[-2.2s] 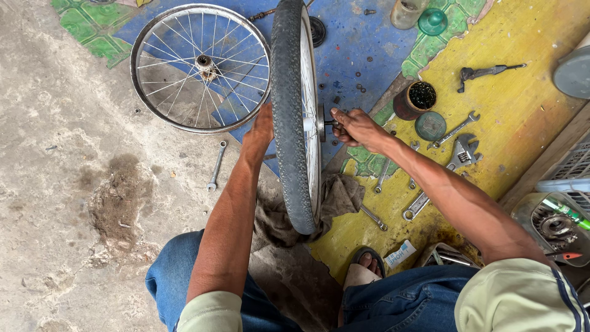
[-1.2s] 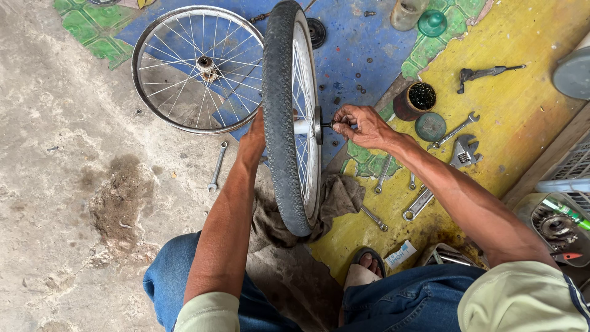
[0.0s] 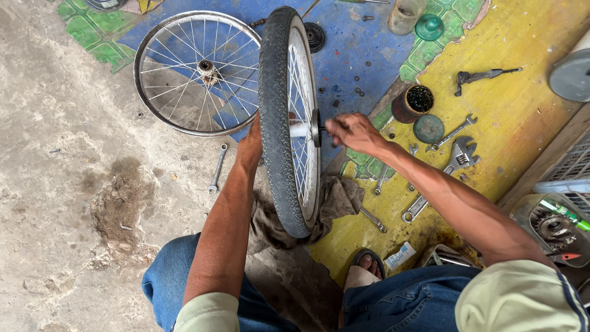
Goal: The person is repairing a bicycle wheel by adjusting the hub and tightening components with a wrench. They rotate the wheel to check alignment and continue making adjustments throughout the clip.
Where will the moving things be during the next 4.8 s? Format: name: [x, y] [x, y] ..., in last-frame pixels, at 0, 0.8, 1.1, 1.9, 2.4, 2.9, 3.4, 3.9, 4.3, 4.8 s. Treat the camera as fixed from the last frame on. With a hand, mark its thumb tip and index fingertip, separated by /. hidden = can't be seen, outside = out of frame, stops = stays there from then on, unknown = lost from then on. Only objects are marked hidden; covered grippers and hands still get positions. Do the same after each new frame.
dirty brown rag: [324, 207] [324, 207] [324, 207] [324, 207] [324, 207] [324, 207] [330, 204] [339, 190] [344, 160] [336, 160]
left hand: [282, 118]/[285, 114] [288, 120]/[284, 113] [288, 120]/[283, 112] [288, 117]/[281, 106] [287, 121]/[280, 106] [286, 122]/[277, 105] [286, 127]/[277, 106] [284, 128]/[275, 104] [281, 130]/[271, 104] [279, 133]/[269, 104]
right hand: [323, 122]/[326, 133] [328, 119]/[332, 138] [327, 115]/[335, 140] [326, 127]/[331, 138] [326, 115]/[330, 137] [324, 115]/[333, 146] [337, 190]/[347, 185] [354, 157]/[344, 164] [347, 129]/[344, 133] [339, 126]/[340, 135]

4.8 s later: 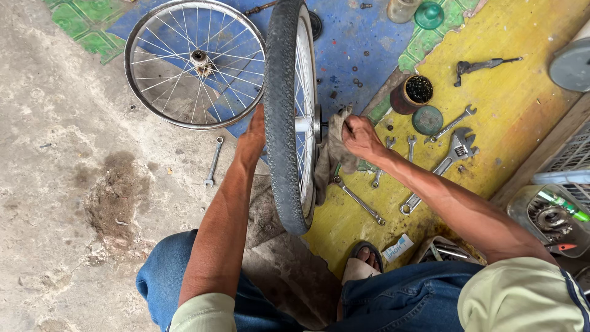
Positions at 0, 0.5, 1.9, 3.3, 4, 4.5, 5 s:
dirty brown rag: [334, 153] [332, 152] [340, 173] [330, 208] stops
left hand: [276, 126]/[266, 96] [272, 124]/[265, 96] [280, 123]/[270, 99] [286, 121]/[274, 102] [289, 124]/[275, 107] [292, 121]/[277, 107] [291, 116]/[281, 111]
right hand: [336, 118]/[338, 128] [334, 118]/[333, 124] [348, 147]/[342, 152] [330, 137]/[334, 128] [323, 125]/[328, 133] [325, 127]/[327, 134] [319, 125]/[317, 131]

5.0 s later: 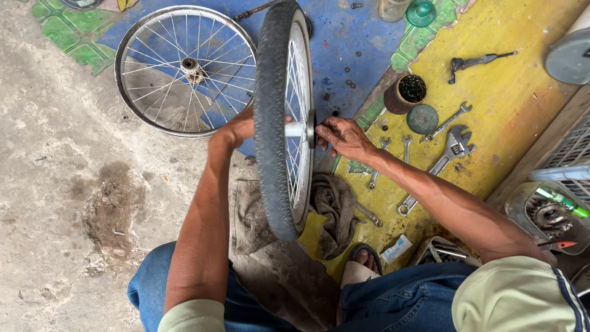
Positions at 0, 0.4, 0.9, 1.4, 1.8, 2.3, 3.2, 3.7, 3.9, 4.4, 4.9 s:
bicycle wheel with grey tire: [285, 123] [301, 123] [305, 124] [287, 124] [277, 124] [273, 130] [277, 130] [280, 131] [279, 131] [280, 131] [299, 128]
dirty brown rag: [326, 212] [326, 212] [282, 208] [246, 153] hidden hidden hidden hidden hidden hidden [266, 161]
left hand: [285, 119]/[276, 114] [251, 138]/[237, 143] [266, 199]/[269, 185] [219, 144]/[232, 139] [249, 121]/[252, 108] [255, 121]/[258, 120] [279, 134]/[278, 130] [279, 131]/[281, 130] [277, 131]/[280, 130] [272, 131]/[279, 131] [262, 115]/[259, 115]
right hand: [314, 128]/[313, 133] [327, 126]/[325, 134] [332, 125]/[332, 133] [319, 128]/[318, 136] [310, 130]/[308, 137] [308, 134]/[311, 140] [314, 133]/[316, 139] [316, 133]/[318, 139] [316, 127]/[322, 148] [315, 129]/[318, 147] [330, 138]/[330, 139]

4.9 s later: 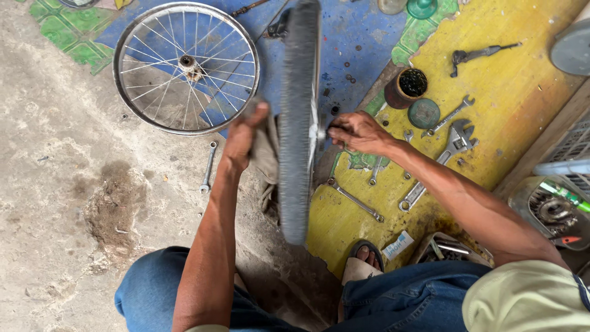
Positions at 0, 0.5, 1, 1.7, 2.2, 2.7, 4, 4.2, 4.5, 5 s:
bicycle wheel with grey tire: [299, 124] [341, 119] [350, 113] [351, 115] [352, 114] [350, 113] [297, 125] [285, 124] [286, 124] [293, 129]
dirty brown rag: [265, 159] [264, 160] [251, 169] [269, 189] [249, 198] stops
left hand: [262, 112]/[259, 112] [266, 113]/[279, 121] [316, 128]/[312, 110] [289, 116]/[294, 114] [284, 142]/[284, 132] [295, 137]/[298, 132] [264, 120]/[269, 136] [255, 123]/[264, 131] [257, 122]/[264, 136] [260, 123]/[269, 132]
right hand: [330, 134]/[330, 135] [358, 129]/[367, 134] [365, 130]/[365, 120] [362, 133]/[364, 124] [363, 132]/[363, 120] [361, 132]/[362, 122] [332, 136]/[331, 122] [328, 138]/[328, 123] [326, 136]/[326, 123] [331, 140]/[336, 133]

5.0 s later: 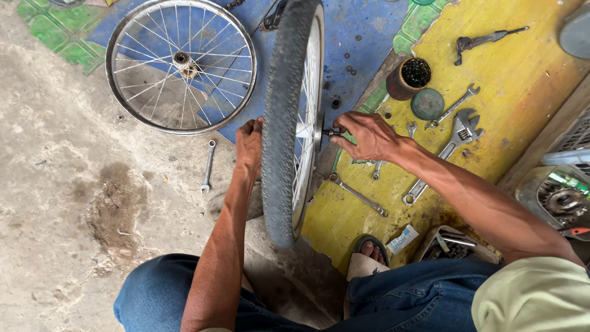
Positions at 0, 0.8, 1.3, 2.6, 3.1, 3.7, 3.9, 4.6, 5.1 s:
bicycle wheel with grey tire: [293, 124] [290, 123] [291, 122] [286, 122] [285, 125] [278, 124] [283, 123] [275, 124] [280, 124]
small silver combination wrench: [379, 166] [379, 166] [379, 166] [379, 166] [379, 166] [379, 166] [382, 151] [361, 122] [336, 120]
left hand: [260, 119]/[269, 128] [265, 123]/[271, 125] [266, 121]/[270, 130] [267, 121]/[271, 124] [268, 123]/[270, 121] [261, 126]/[265, 124] [263, 125]/[267, 121] [244, 119]/[252, 118] [265, 126]/[268, 128]
right hand: [332, 134]/[337, 127] [336, 137]/[336, 129] [331, 129]/[332, 137] [330, 129]/[331, 127] [325, 125]/[328, 137] [386, 143]/[393, 146] [365, 151]/[382, 154] [352, 128]/[349, 125] [343, 120]/[334, 119]

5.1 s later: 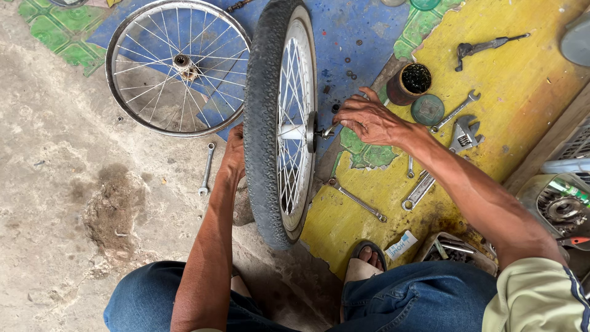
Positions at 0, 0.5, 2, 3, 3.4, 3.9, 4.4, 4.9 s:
bicycle wheel with grey tire: [280, 127] [280, 129] [295, 125] [293, 130] [285, 127] [287, 128] [280, 128] [282, 126]
small silver combination wrench: [336, 126] [338, 134] [389, 181] [389, 181] [389, 181] [389, 181] [382, 169] [356, 138]
left hand: [265, 129]/[267, 131] [253, 130]/[264, 131] [268, 127]/[272, 133] [268, 127]/[272, 134] [268, 127]/[269, 124] [268, 127]/[271, 125] [252, 128]/[265, 131] [266, 128]/[269, 127]
right hand: [343, 124]/[334, 123] [329, 136]/[321, 136] [334, 142]/[336, 129] [327, 126]/[333, 153] [335, 143]/[335, 131] [332, 139]/[332, 130] [377, 175]/[379, 165] [347, 140]/[345, 138]

